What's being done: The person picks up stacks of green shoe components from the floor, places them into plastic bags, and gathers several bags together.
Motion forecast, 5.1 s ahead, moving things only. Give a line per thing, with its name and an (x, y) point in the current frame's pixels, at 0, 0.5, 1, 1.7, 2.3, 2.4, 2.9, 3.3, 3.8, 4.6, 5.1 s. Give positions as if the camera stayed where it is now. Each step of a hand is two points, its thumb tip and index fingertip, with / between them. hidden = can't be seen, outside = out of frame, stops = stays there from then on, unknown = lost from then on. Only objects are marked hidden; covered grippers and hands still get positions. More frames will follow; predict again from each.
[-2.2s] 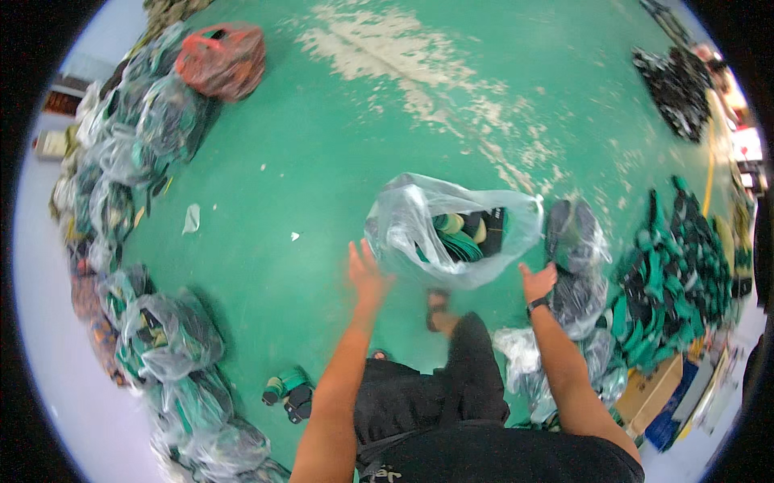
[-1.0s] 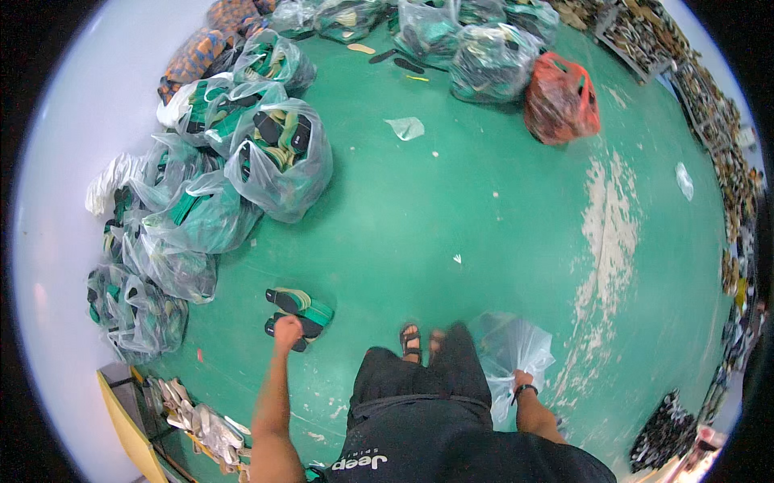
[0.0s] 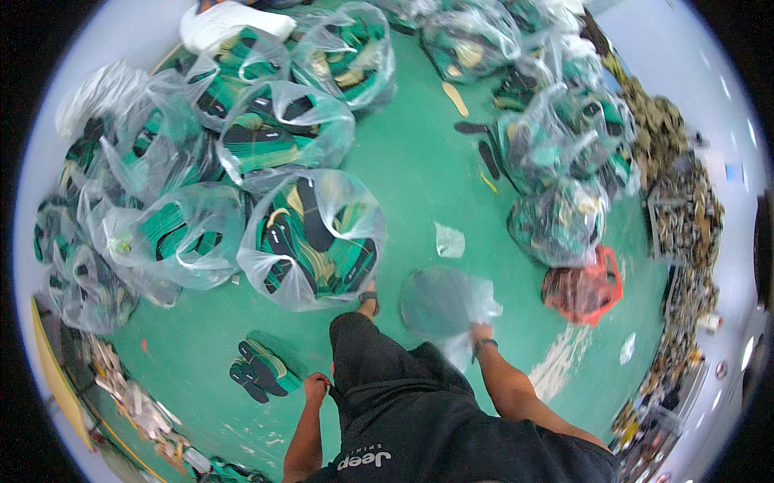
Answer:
open clear bag with a few insole stacks: (447, 308) (382, 139) (411, 122) (411, 122) (411, 122) (411, 122) (411, 122) (411, 122) (411, 122) hidden hidden
left hand: (321, 383)/(325, 383) (384, 444)/(385, 439) (409, 428)/(407, 426) (336, 473)/(336, 472) outside outside outside (226, 473)/(227, 473) (140, 424)/(139, 422) (86, 327)/(88, 324) (81, 229)/(80, 219)
right hand: (467, 328)/(471, 326) (376, 145)/(385, 140) (340, 274)/(338, 261) (249, 391)/(255, 383) (260, 375)/(259, 365) (280, 388)/(281, 377) (264, 413)/(267, 410) (175, 365)/(180, 362) (107, 325)/(113, 327) (113, 352)/(117, 354) (96, 348)/(99, 353)

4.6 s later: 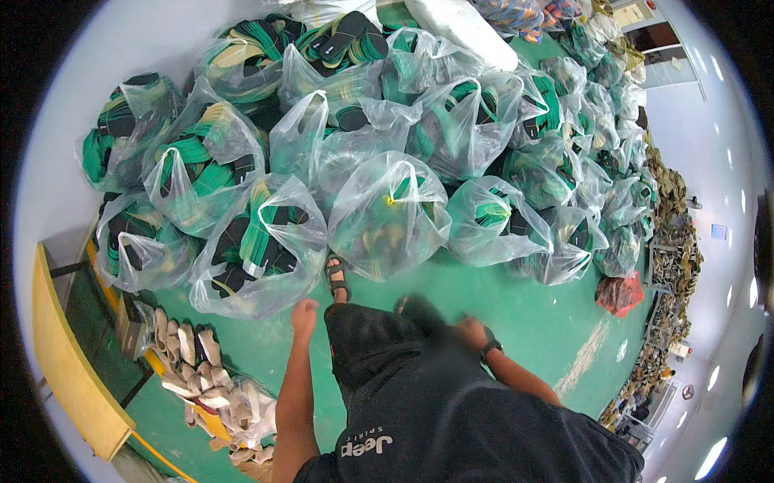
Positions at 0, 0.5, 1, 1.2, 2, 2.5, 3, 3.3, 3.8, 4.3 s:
large clear bag of green insoles: (339, 139) (339, 139) (337, 154) (334, 158) (336, 159) (340, 149) stops
left hand: (310, 308)/(314, 304) (334, 157)/(335, 143) (341, 228)/(339, 215) (325, 228)/(315, 208) (325, 229)/(313, 210) (309, 253)/(306, 246) (325, 408)/(323, 408) (322, 430)/(320, 426) (212, 362)/(212, 361) (138, 257)/(129, 249)
right hand: (456, 332)/(461, 332) (411, 336)/(408, 342) (389, 293)/(393, 291) (362, 216)/(361, 197) (335, 206)/(339, 199) (382, 246)/(382, 235) (378, 355)/(378, 351) (417, 377)/(422, 383) (330, 383)/(333, 383) (257, 383)/(259, 388)

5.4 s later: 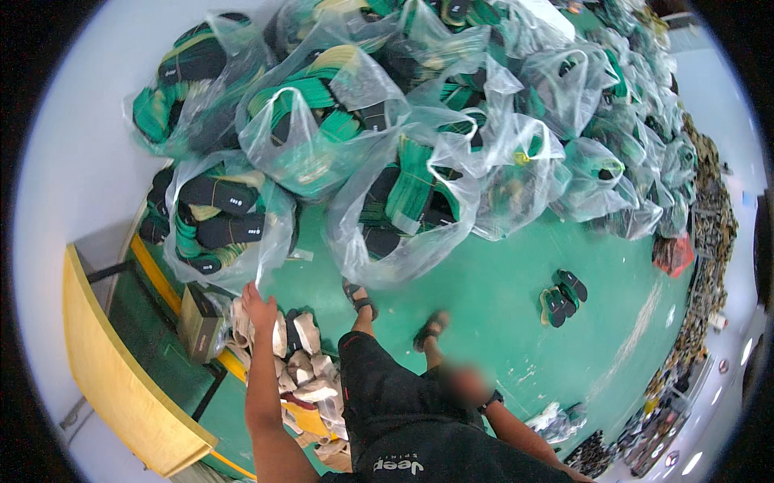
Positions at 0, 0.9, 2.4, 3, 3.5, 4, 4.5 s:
clear handled bag of black and green insoles: (227, 220) (312, 284) hidden hidden hidden hidden hidden
left hand: (271, 299)/(253, 282) (391, 373)/(394, 376) (612, 312)/(611, 315) (620, 219)/(618, 219) (623, 208)/(620, 207) (623, 226)/(621, 227) (620, 264)/(618, 263)
right hand: (452, 380)/(451, 372) (538, 369)/(534, 373) (571, 386)/(566, 387) (599, 348)/(594, 349) (589, 341)/(589, 342) (615, 341)/(611, 346) (612, 334)/(610, 336)

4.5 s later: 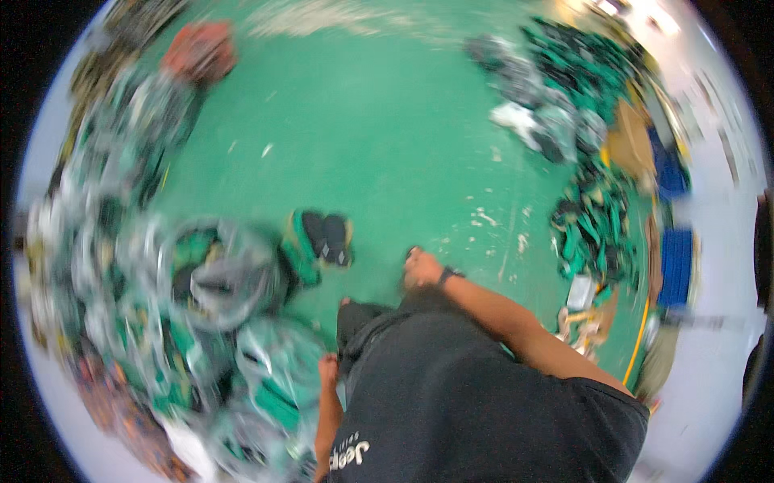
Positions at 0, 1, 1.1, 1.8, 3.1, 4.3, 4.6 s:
small tied clear bag of dark insoles: (489, 53) (489, 53) (489, 53) (489, 53) (478, 50) (453, 4) (481, 24)
tied clear bag of green insoles: (520, 82) (520, 82) (520, 82) (520, 82) (516, 73) (541, 39) (508, 57)
left hand: (335, 356)/(338, 360) (410, 153)/(415, 155) (411, 149)/(415, 151) (437, 65)/(439, 69) (475, 38)/(472, 38) (459, 18)/(460, 18) (488, 40)/(490, 39)
right hand: (414, 278)/(416, 270) (487, 237)/(488, 246) (491, 227)/(492, 237) (514, 106)/(514, 113) (478, 90)/(478, 87) (505, 62)/(503, 60) (471, 73)/(463, 74)

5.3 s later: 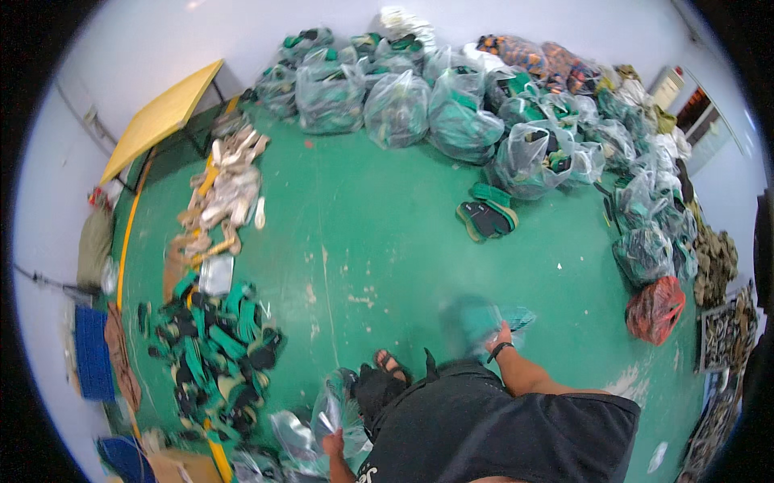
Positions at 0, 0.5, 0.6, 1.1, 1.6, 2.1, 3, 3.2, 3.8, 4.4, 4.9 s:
small tied clear bag of dark insoles: (340, 408) (281, 322) (292, 307) (285, 210) (266, 134) (279, 115) stops
tied clear bag of green insoles: (481, 326) (459, 282) (460, 264) (396, 162) (325, 114) (267, 100) hidden hidden hidden hidden hidden
left hand: (338, 430)/(334, 441) (269, 304)/(266, 315) (266, 275)/(261, 285) (255, 161)/(258, 165) (255, 87)/(257, 90) (246, 177)/(247, 174) (358, 217)/(361, 211) (339, 249)/(337, 245) (339, 370)/(338, 367) (325, 473)/(322, 470) (305, 457)/(309, 460)
right hand: (502, 322)/(492, 329) (469, 266)/(472, 283) (456, 252)/(458, 265) (395, 161)/(405, 163) (320, 100)/(329, 103) (277, 99)/(281, 101) (221, 191)/(217, 199) (223, 230)/(221, 240) (237, 389)/(234, 386) (222, 459)/(220, 453) (240, 462)/(238, 463)

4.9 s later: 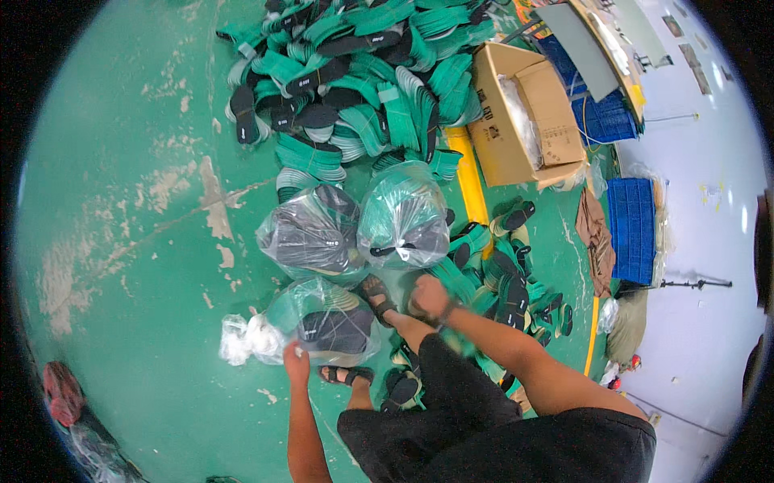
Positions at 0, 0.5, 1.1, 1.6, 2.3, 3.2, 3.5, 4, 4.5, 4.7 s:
tied clear bag of black, green and yellow insoles: (324, 321) (324, 321) (331, 388) (326, 382) (339, 384) outside outside outside outside outside
round tied clear bag of green and black insoles: (404, 220) (402, 216) (411, 219) (405, 227) (418, 222) (344, 348) (283, 417) (250, 454) outside outside
left hand: (302, 350)/(297, 341) (295, 303)/(295, 298) (304, 395)/(297, 389) (297, 375)/(290, 379) (356, 381)/(353, 383) (325, 462)/(327, 459) outside outside outside outside
right hand: (418, 292)/(421, 284) (393, 247)/(401, 243) (405, 244)/(407, 246) (398, 247)/(404, 253) (419, 248)/(423, 247) (375, 402)/(392, 400) (288, 462)/(299, 460) outside/(252, 478) outside outside

